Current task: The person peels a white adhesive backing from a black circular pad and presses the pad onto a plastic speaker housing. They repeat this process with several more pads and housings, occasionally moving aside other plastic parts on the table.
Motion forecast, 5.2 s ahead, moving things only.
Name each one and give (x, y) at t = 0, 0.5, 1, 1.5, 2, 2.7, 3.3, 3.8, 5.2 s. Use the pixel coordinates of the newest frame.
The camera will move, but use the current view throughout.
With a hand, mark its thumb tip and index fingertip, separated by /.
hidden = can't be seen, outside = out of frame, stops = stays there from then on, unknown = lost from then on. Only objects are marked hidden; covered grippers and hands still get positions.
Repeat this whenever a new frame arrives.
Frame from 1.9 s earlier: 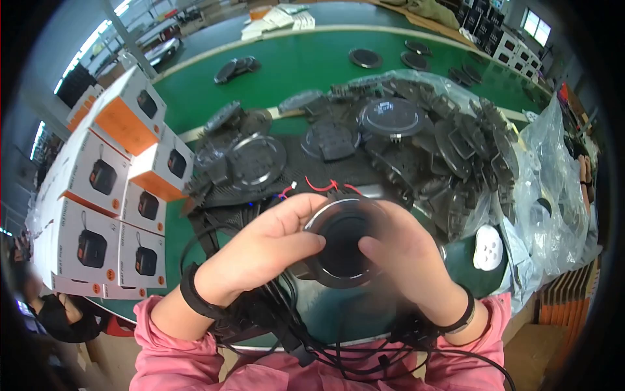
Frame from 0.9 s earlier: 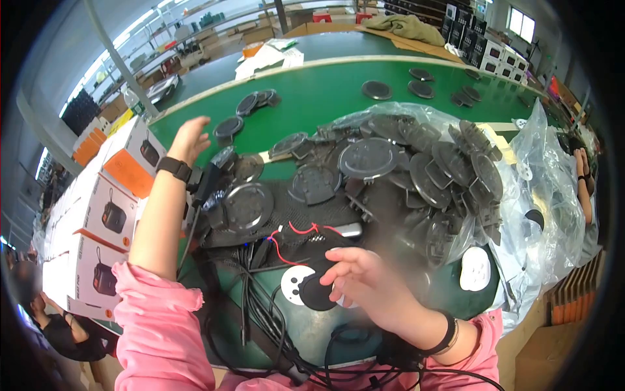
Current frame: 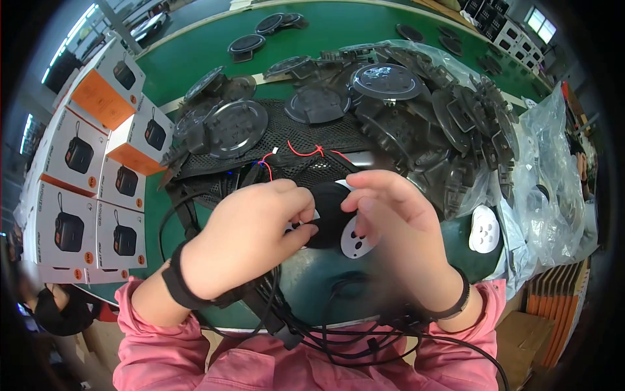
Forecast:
black circular pad: (324, 231) (324, 226) (338, 228) (342, 236) (340, 230) (341, 210) (342, 196) (342, 192) (348, 212)
left hand: (307, 231)/(303, 216) (315, 219)/(323, 209) (327, 223)/(331, 210) (330, 229)/(333, 214) (326, 230)/(330, 215) (328, 219)/(331, 204) (326, 221)/(338, 204) (326, 217)/(337, 203) (313, 225)/(330, 223)
right hand: (365, 203)/(351, 183) (349, 235)/(346, 229) (352, 235)/(353, 227) (354, 237)/(358, 234) (355, 235)/(350, 226) (360, 222)/(355, 205) (356, 220)/(353, 207) (360, 217)/(355, 206) (502, 234)/(496, 229)

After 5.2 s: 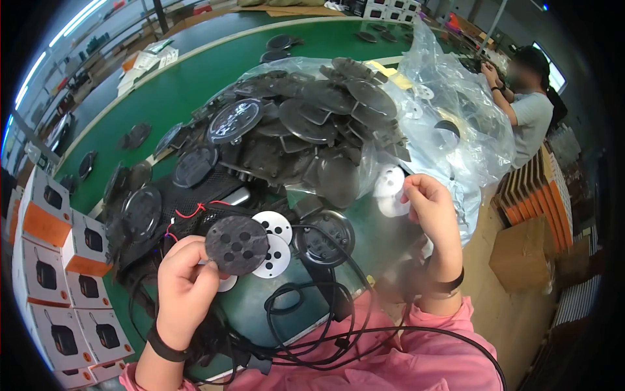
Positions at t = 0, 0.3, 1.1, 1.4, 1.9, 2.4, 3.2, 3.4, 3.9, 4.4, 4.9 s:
round dark plastic speaker housing: (143, 213) (143, 213) (143, 213) (145, 213) (140, 215) (201, 243) (212, 270) (215, 277) (220, 281) stops
black circular pad: (237, 245) (243, 247) (220, 243) (222, 246) (225, 246) (222, 253) (235, 267) (235, 264) (239, 261) stops
left hand: (211, 267)/(222, 260) (218, 270)/(220, 265) (165, 256)/(166, 250) (149, 240)/(134, 206) (133, 246)/(130, 224) (151, 241)/(179, 227) (194, 301)/(191, 262) (198, 302)/(190, 267) (210, 298)/(194, 268) (210, 296)/(197, 272) (211, 295)/(197, 273)
right hand: (410, 188)/(403, 188) (422, 180)/(423, 168) (222, 235)/(203, 231) (233, 224)/(219, 226) (240, 227)/(210, 217) (248, 238)/(232, 207) (250, 283)/(233, 271) (251, 289)/(237, 279) (260, 284)/(234, 276) stops

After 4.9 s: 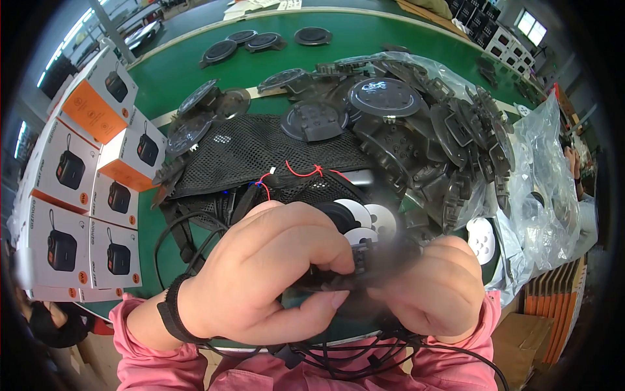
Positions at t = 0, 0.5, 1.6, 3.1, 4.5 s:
round dark plastic speaker housing: (337, 278) (329, 246) (320, 250) (253, 25) (256, 38)
black circular pad: (383, 264) (353, 244) (322, 256) (255, 22) (255, 36)
white round adhesive backing with holes: (294, 249) (294, 249) (294, 249) (294, 249) (306, 246)
left hand: (331, 294)/(334, 266) (324, 263)/(321, 242) (312, 220)/(327, 219) (228, 23)/(224, 35) (310, 263)/(290, 241)
right hand: (391, 296)/(381, 279) (365, 258)/(375, 247) (356, 246)/(363, 237) (353, 245)/(332, 214) (363, 221)/(345, 211)

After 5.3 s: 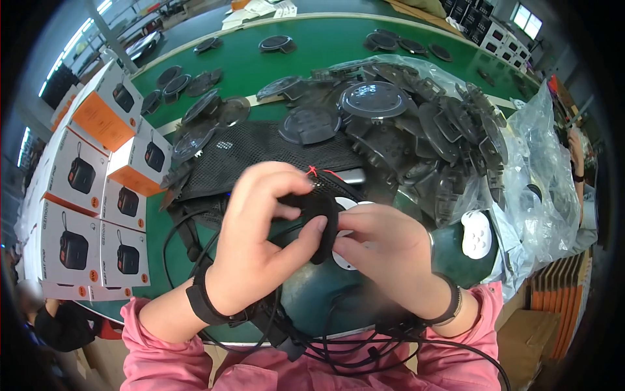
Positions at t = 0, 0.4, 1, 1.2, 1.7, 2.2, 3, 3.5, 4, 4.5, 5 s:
black circular pad: (320, 225) (334, 213) (334, 214) (336, 214) (337, 210) (336, 208) (344, 213) (338, 226) (338, 224) (346, 225) (340, 212)
white round adhesive backing with holes: hidden hidden hidden hidden hidden hidden hidden (368, 231) (501, 237) (477, 233) (477, 233)
left hand: (313, 224)/(311, 194) (322, 234)/(329, 216) (321, 241)/(332, 229) (322, 244)/(332, 231) (323, 243)/(331, 220) (321, 239)/(332, 218) (327, 251)/(337, 232) (304, 227)/(313, 219) (299, 213)/(309, 218) (309, 226)/(320, 218) (319, 269)/(329, 253)
right hand: (340, 246)/(335, 220) (345, 236)/(343, 216) (344, 241)/(349, 227) (346, 240)/(351, 232) (348, 234)/(349, 219) (346, 236)/(345, 220) (347, 246)/(353, 239) (386, 238)/(381, 233) (510, 241)/(505, 243) (475, 241)/(472, 227) (364, 220)/(345, 188)

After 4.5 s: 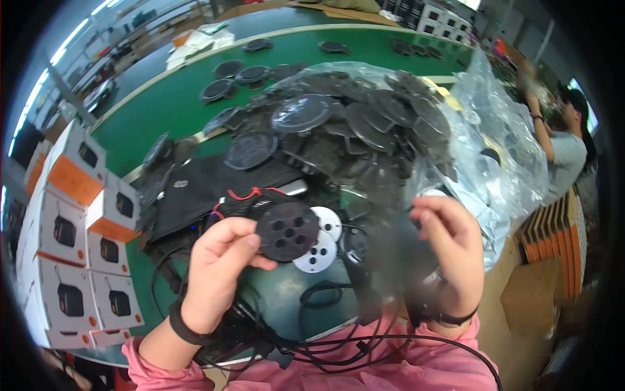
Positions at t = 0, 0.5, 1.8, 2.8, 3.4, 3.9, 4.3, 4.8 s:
round dark plastic speaker housing: (154, 183) (154, 183) (215, 227) (264, 291) (265, 237) (256, 241) (252, 258) (259, 273)
black circular pad: (287, 232) (271, 222) (322, 238) (298, 218) (301, 252) (286, 226) (299, 252) (307, 251)
left hand: (254, 239)/(264, 230) (268, 274)/(270, 258) (182, 241)/(194, 242) (265, 300)/(259, 260) (244, 233)/(254, 223) (240, 244)/(243, 230) (250, 286)/(254, 245) (264, 288)/(254, 263)
right hand: (423, 218)/(418, 206) (290, 224)/(271, 200) (328, 218)/(304, 202) (318, 195)/(296, 187) (315, 239)/(301, 199) (307, 252)/(298, 236) (309, 270)/(301, 258) (309, 278)/(301, 265)

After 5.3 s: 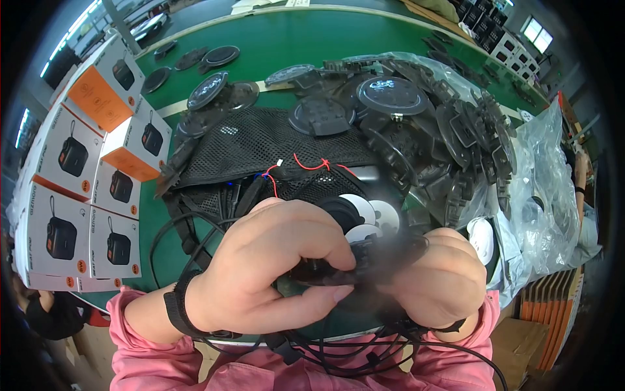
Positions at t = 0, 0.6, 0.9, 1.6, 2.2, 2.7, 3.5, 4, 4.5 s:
round dark plastic speaker housing: (330, 272) (327, 261) (327, 260) (324, 253) (330, 276) (332, 275) (334, 235) (328, 238) (336, 240)
black circular pad: (389, 258) (371, 259) (371, 258) (376, 268) (387, 265) (385, 263) (332, 244) (331, 245) (340, 244)
left hand: (336, 292)/(337, 264) (330, 279)/(334, 254) (329, 279)/(334, 253) (308, 282)/(331, 242) (336, 302)/(332, 267) (337, 297)/(336, 267) (322, 230)/(328, 220) (311, 211)/(334, 208) (303, 207)/(331, 200)
right hand: (379, 285)/(389, 274) (376, 277)/(386, 260) (377, 274)/(384, 260) (376, 290)/(382, 279) (381, 290)/(381, 284) (383, 288)/(382, 279) (365, 243)/(372, 230) (363, 241)/(371, 228) (382, 226)/(359, 191)

